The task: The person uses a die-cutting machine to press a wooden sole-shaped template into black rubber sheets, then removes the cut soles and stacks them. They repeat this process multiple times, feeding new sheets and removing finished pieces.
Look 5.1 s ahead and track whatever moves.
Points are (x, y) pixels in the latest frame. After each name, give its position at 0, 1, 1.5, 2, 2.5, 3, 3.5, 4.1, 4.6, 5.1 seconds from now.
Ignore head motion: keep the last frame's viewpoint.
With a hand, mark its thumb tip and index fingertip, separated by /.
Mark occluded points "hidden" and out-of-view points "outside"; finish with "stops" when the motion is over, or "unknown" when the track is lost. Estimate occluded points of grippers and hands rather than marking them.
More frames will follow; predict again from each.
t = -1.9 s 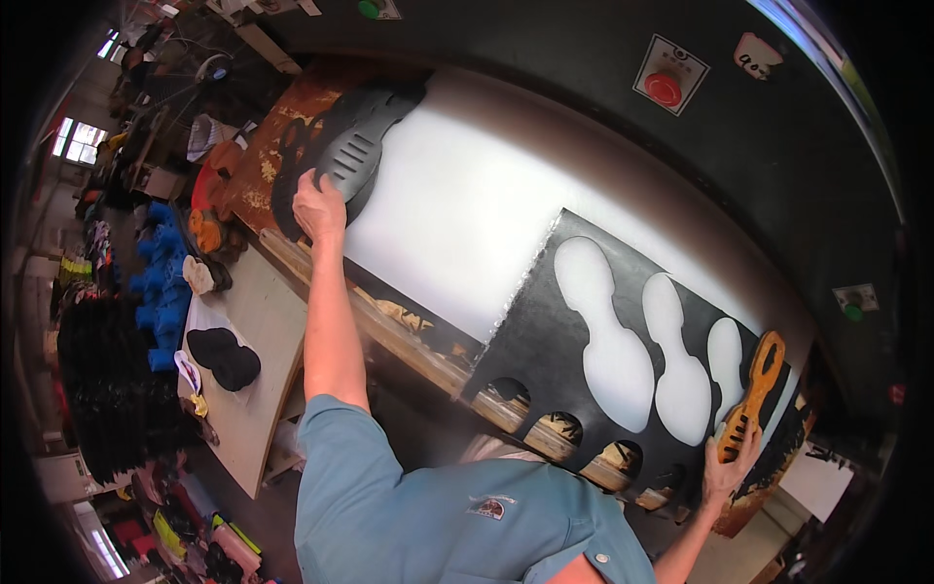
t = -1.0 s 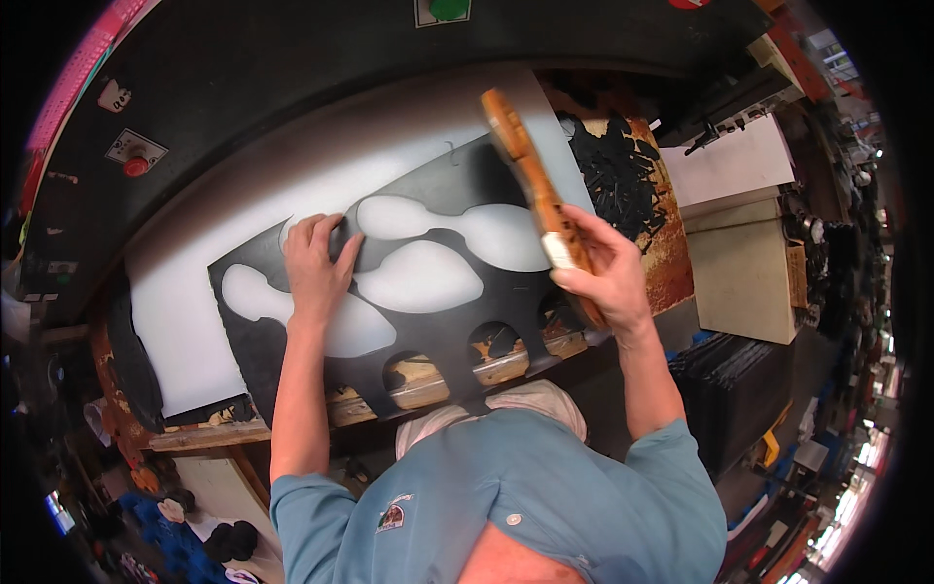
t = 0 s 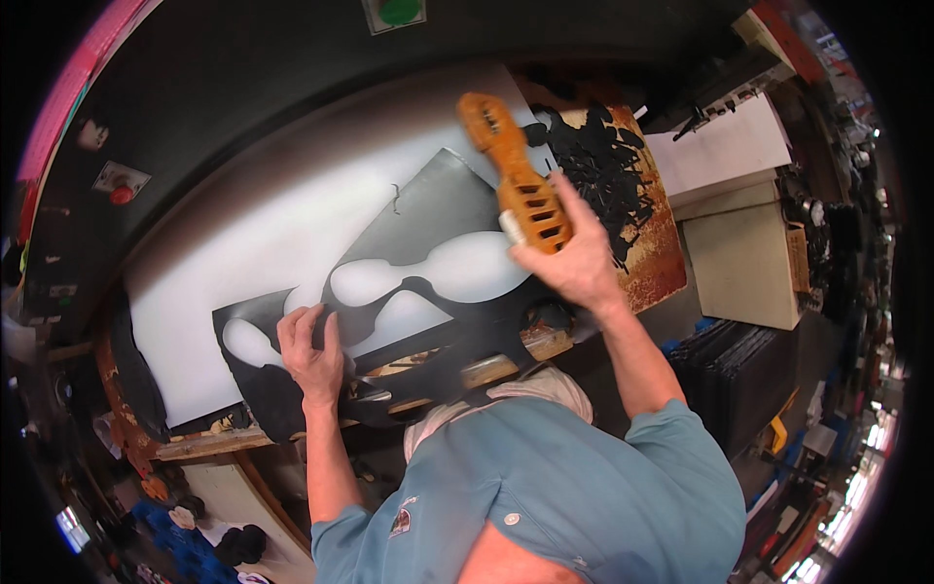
orange sole-shaped cutting die: (517, 175) (441, 209) (530, 147) (533, 166) stops
black rubber sheet with cutouts: (401, 304) (396, 311) (422, 313) (425, 307) (461, 319) (442, 362) (550, 455) outside outside (567, 521)
left hand: (330, 319)/(318, 307) (328, 315)/(317, 302) (361, 348)/(352, 333) (287, 364)/(249, 368) (324, 393)/(311, 396) (355, 402)/(335, 408) (501, 491)/(488, 485) outside outside (532, 511)/(532, 503)
right hand: (516, 247)/(555, 173) (465, 285)/(469, 216) (552, 208)/(551, 151) (502, 247)/(505, 211) (540, 297)/(558, 265) (527, 427)/(531, 422) (573, 540)/(576, 537) outside outside (508, 553)/(504, 554)

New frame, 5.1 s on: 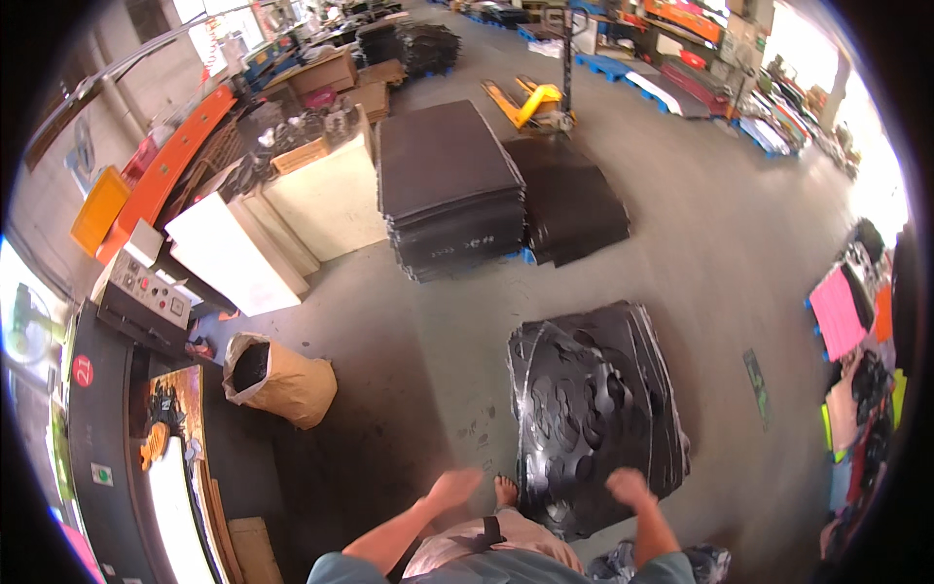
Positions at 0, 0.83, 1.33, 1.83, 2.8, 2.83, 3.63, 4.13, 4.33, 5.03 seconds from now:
right hand: (613, 482)/(618, 483) (377, 474)/(377, 468) (323, 566)/(322, 565) outside outside outside outside outside outside outside

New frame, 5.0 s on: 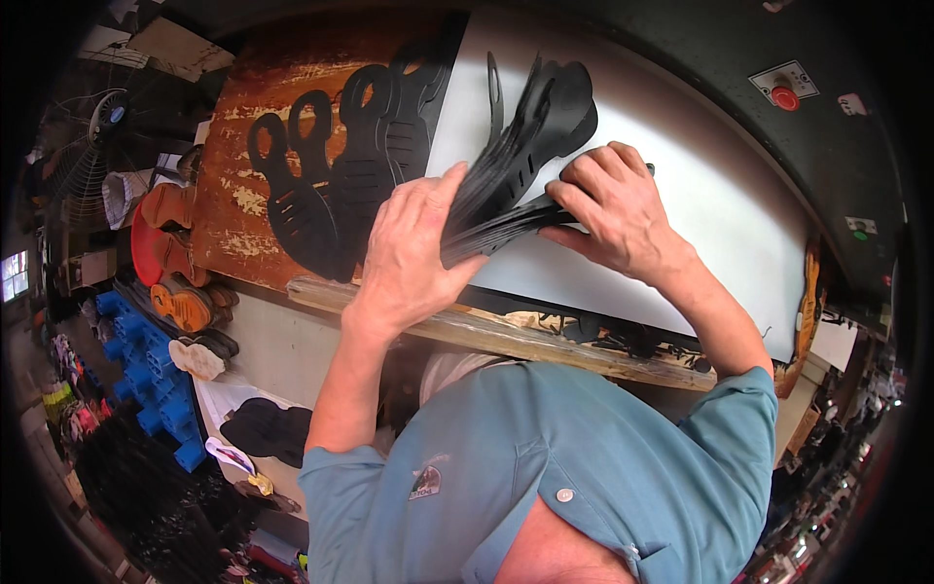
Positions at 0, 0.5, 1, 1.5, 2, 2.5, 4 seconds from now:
thick stack of black rubber soles: (514, 172) (524, 183) (535, 197) (531, 213) (542, 213) (521, 215) (537, 207)
left hand: (471, 256)/(462, 162) (476, 262)/(479, 170) (481, 264)/(499, 191) (474, 266)/(469, 196) (485, 268)/(474, 195) (485, 262)/(459, 199) (468, 261)/(473, 196)
right hand: (558, 230)/(559, 194) (563, 185)/(566, 171) (579, 233)/(547, 140) (599, 224)/(558, 140) (599, 260)/(593, 141) (594, 223)/(566, 166) (644, 179)/(600, 130)

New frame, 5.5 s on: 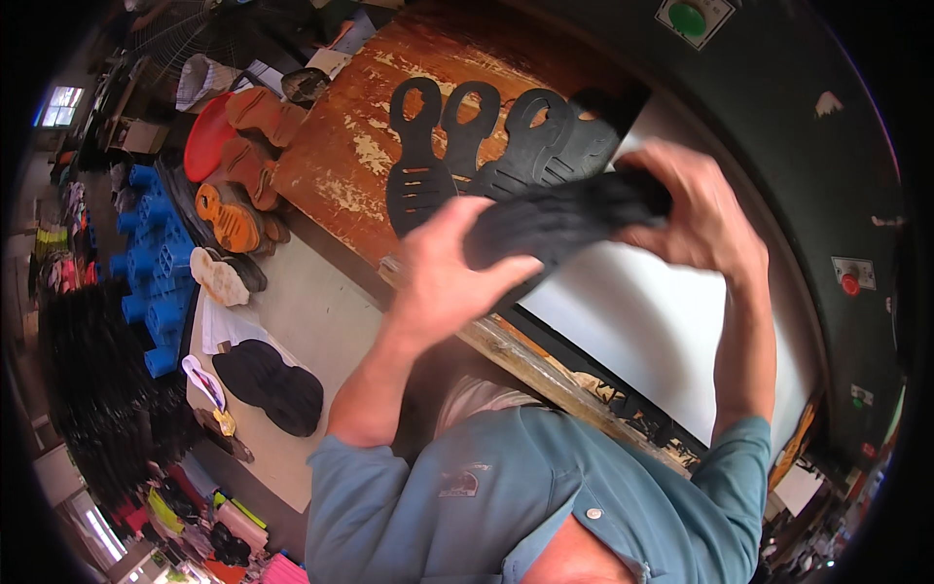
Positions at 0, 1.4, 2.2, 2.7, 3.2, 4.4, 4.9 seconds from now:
thick stack of black rubber soles: (562, 219) (452, 167) (401, 148) (377, 157) (372, 165) stops
small bunch of black rubber soles: (489, 146) (532, 189) (500, 206) (485, 213) (498, 220) (527, 217) (524, 202)
left hand: (527, 265)/(495, 211) (449, 161)/(436, 155) (401, 161)/(374, 131) (364, 170)/(345, 149) (346, 165)/(349, 151) stops
right hand: (627, 230)/(624, 165) (572, 154)/(576, 147) (533, 189)/(481, 143) (478, 192)/(469, 163) (516, 210)/(504, 186) (574, 191)/(564, 176) (580, 192)/(564, 167)

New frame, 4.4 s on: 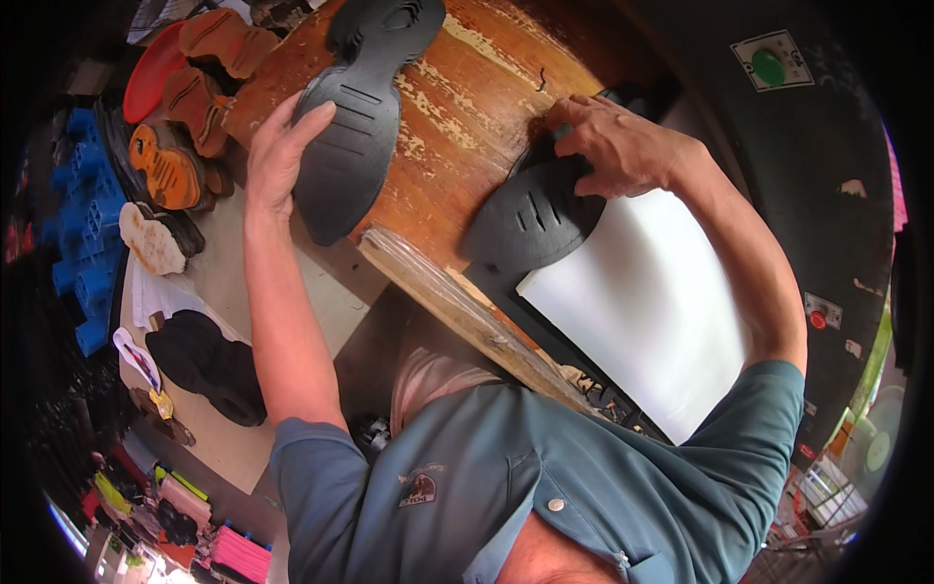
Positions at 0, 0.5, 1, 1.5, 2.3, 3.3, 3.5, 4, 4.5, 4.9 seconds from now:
thick stack of black rubber soles: (360, 109) (358, 112) (361, 109) (510, 114) (503, 143) (481, 130) (485, 135) (496, 137) (498, 134) (493, 125)
small bunch of black rubber soles: (543, 201) (545, 184) (512, 166) (592, 169) hidden hidden hidden hidden hidden hidden
left hand: (327, 104)/(329, 89) (329, 103)/(329, 88) (334, 104)/(335, 87) (487, 170)/(484, 84) (430, 181)/(482, 94) (397, 184)/(402, 83) (407, 181)/(399, 78) (436, 168)/(424, 70) (424, 173)/(418, 65) (433, 162)/(408, 65)
right hand: (588, 180)/(579, 161) (596, 182)/(581, 152) (542, 165)/(546, 146) (510, 212)/(508, 203) (553, 164)/(544, 86) (551, 172)/(568, 92) (547, 180)/(599, 63) (547, 195)/(582, 98) (556, 204)/(605, 79) (549, 174)/(576, 81)

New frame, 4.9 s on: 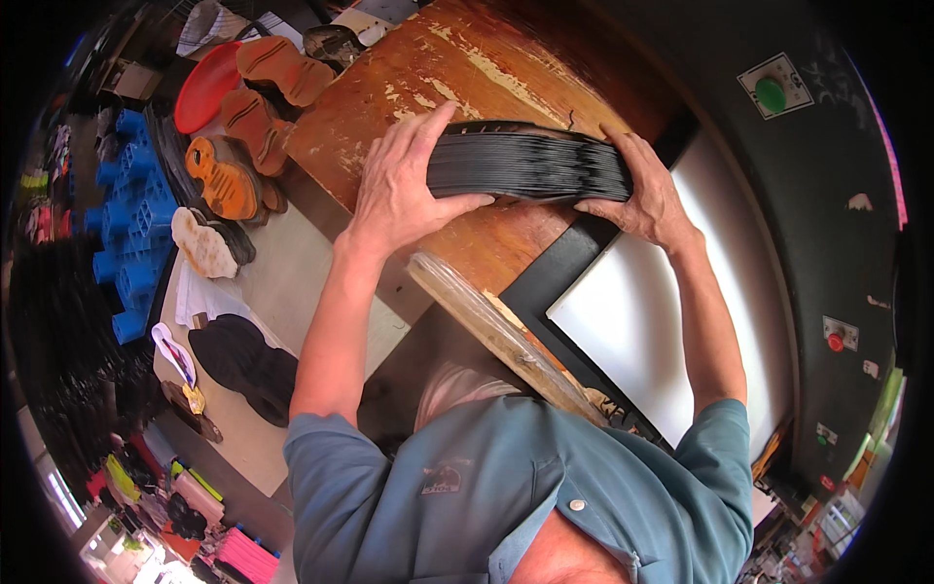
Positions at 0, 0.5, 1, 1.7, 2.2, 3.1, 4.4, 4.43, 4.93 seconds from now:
thick stack of black rubber soles: (528, 164) (498, 167) (507, 173) (423, 333) (223, 443) (216, 383) (300, 511) (300, 511) hidden
left hand: (475, 195)/(453, 108) (492, 206)/(460, 122) (526, 207)/(485, 141) (427, 352)/(360, 246) (193, 388)/(197, 365) (246, 372)/(245, 361) unknown
right hand: (578, 208)/(602, 122) (556, 199)/(551, 132) (558, 191)/(560, 137) (528, 297)/(513, 224) (282, 435)/(289, 406) (268, 375)/(280, 336) (467, 401)/(466, 380) (479, 401)/(477, 382) (568, 431)/(563, 417)

